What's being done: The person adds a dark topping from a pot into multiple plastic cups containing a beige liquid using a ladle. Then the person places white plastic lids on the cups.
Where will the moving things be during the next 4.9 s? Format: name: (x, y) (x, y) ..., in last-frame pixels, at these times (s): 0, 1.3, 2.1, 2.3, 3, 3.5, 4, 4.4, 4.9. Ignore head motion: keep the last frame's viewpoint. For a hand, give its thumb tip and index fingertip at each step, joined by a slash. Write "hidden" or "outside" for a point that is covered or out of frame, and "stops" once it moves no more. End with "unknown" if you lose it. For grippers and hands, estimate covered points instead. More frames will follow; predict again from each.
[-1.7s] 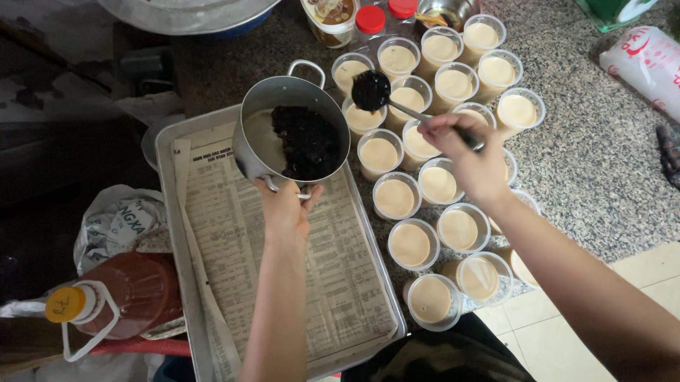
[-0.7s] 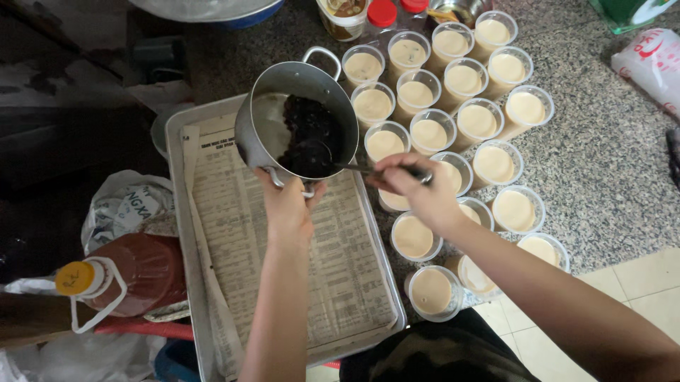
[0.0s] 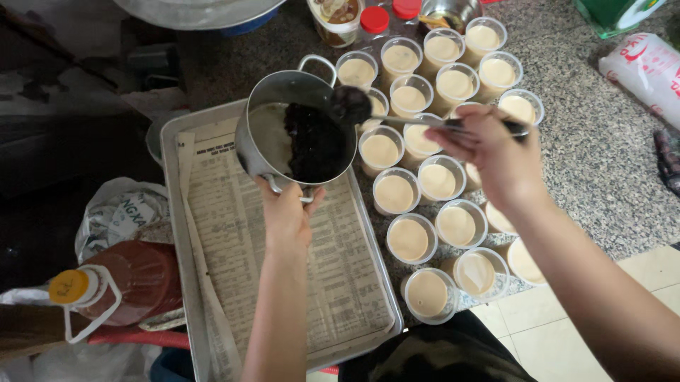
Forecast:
aluminum pot with two handles: (297, 127) (296, 136) (292, 144) (289, 149) (289, 155) (291, 153) (291, 152) (289, 155) (285, 163)
metal ladle with black handle: (423, 121) (365, 152) (370, 160) (386, 147) (396, 143) (347, 175) (359, 187) (361, 175) (433, 123)
left hand: (301, 188)/(258, 174) (298, 191)/(256, 174) (297, 198)/(255, 181) (295, 197)/(251, 195) (297, 213)/(254, 206) (298, 201)/(257, 196) (299, 209)/(254, 193) (296, 208)/(253, 196) (293, 219)/(250, 214)
right hand: (477, 118)/(462, 116) (393, 196)/(385, 186) (411, 157)/(399, 157) (433, 145)/(420, 144) (417, 194)/(411, 185) (373, 214)/(363, 206) (394, 180)/(383, 182) (398, 170)/(387, 172) (487, 124)/(487, 128)

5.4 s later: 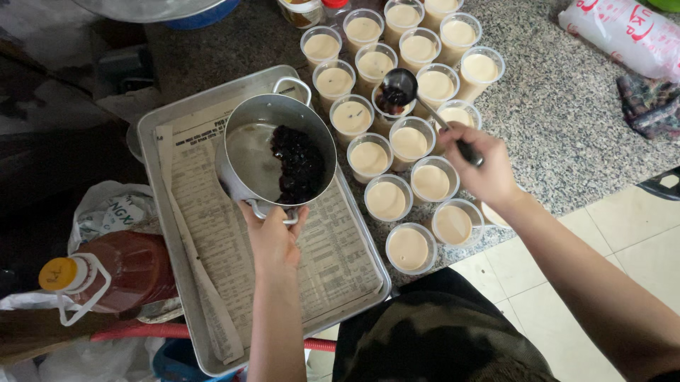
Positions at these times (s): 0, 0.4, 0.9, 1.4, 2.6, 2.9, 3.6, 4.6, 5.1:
aluminum pot with two handles: (277, 151) (283, 151) (305, 141) (310, 140) (303, 157) (301, 159) (304, 152) (280, 173) (273, 184)
metal ladle with black handle: (431, 112) (442, 113) (364, 177) (381, 186) (431, 158) (424, 159) (364, 189) (454, 141) (440, 134)
left hand: (285, 213)/(238, 199) (288, 213)/(243, 197) (306, 206)/(260, 181) (307, 208)/(265, 185) (306, 218)/(263, 201) (305, 214)/(262, 204) (304, 219)/(260, 196) (290, 234)/(246, 224) (283, 245)/(238, 235)
right hand: (449, 146)/(443, 139) (459, 154)/(452, 151) (385, 220)/(378, 213) (411, 204)/(403, 203) (456, 192)/(448, 189) (438, 213)/(435, 203) (383, 232)/(378, 226) (509, 148)/(502, 148) (456, 173)/(448, 167)

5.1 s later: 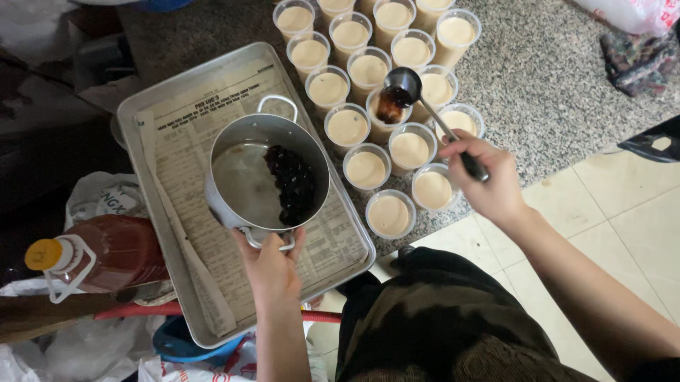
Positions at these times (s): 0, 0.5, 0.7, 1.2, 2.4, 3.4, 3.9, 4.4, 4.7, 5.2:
aluminum pot with two handles: (267, 173) (273, 164) (281, 161) (275, 162) (264, 178) (266, 169) (272, 170) (276, 166) stops
metal ladle with black handle: (436, 119) (388, 143) (339, 177) (366, 200) (410, 174) (338, 223) (402, 184) (459, 168) (449, 172) (347, 190)
left hand: (278, 234)/(232, 225) (282, 230)/(233, 215) (287, 232)/(238, 215) (287, 240)/(235, 214) (277, 245)/(225, 229) (268, 243)/(220, 220) (274, 245)/(227, 218) (279, 238)/(229, 213) stops
right hand: (451, 158)/(444, 152) (424, 194)/(414, 190) (370, 226)/(362, 220) (405, 200)/(396, 203) (437, 227)/(430, 223) (375, 225)/(365, 225) (457, 197)/(447, 195) (479, 204)/(473, 202) (457, 232)/(452, 223) (367, 247)/(359, 238)

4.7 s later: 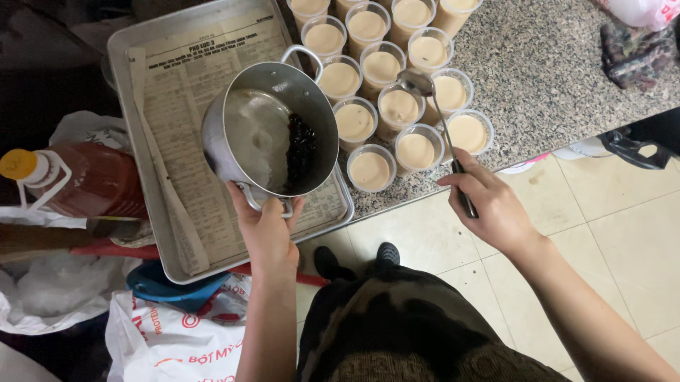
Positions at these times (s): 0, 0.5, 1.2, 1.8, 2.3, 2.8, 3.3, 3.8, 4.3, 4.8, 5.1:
aluminum pot with two handles: (274, 131) (273, 129) (260, 130) (269, 132) (266, 123) (282, 110) (335, 91) (355, 89) (361, 92) stops
metal ladle with black handle: (443, 133) (343, 151) (330, 190) (430, 172) (416, 188) (424, 158) (401, 141) (388, 162) (382, 171) (399, 167) (404, 182)
left hand: (279, 202)/(230, 180) (279, 201)/(229, 179) (278, 209)/(225, 190) (283, 206)/(229, 186) (280, 201)/(228, 184) (283, 192)/(234, 170) (305, 166)/(267, 129) (316, 169)/(287, 126) (315, 168)/(293, 126) (315, 164)/(297, 128) (312, 160)/(293, 126)
right hand: (452, 192)/(447, 183) (364, 206)/(355, 197) (372, 195)/(359, 193) (472, 195)/(463, 190) (445, 249)/(433, 243) (455, 234)/(450, 230) (419, 207)/(405, 200) (415, 232)/(394, 222) (417, 233)/(401, 230) (427, 227)/(415, 226) (438, 249)/(426, 251)

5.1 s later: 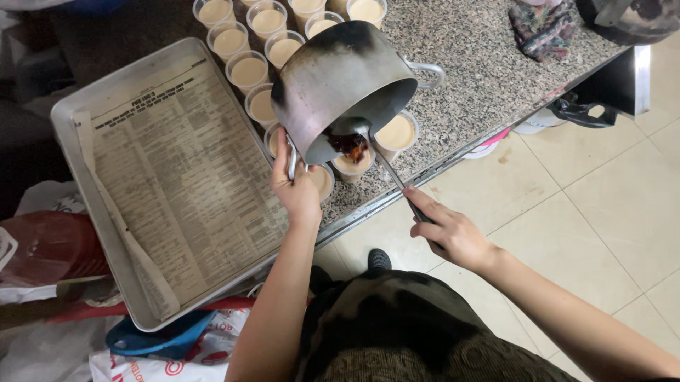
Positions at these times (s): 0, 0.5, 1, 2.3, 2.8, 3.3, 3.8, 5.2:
aluminum pot with two handles: (344, 91) (347, 88) (353, 85) outside outside outside outside outside
metal ladle with black handle: (391, 172) (391, 179) (406, 186) outside outside outside outside outside
left hand: (303, 160)/(282, 129) (305, 158)/(284, 124) (308, 156)/(288, 122) (595, 187)/(596, 160) outside outside outside outside
right hand: (430, 231)/(419, 233) (430, 240)/(421, 238) (438, 245)/(431, 246) outside outside outside outside outside

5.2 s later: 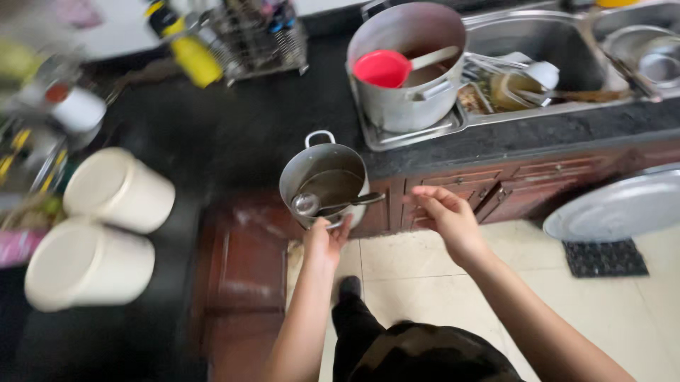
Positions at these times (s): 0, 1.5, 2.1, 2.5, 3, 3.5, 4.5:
left hand: (330, 222)/(332, 214) outside outside unknown
right hand: (426, 196)/(415, 193) outside outside unknown

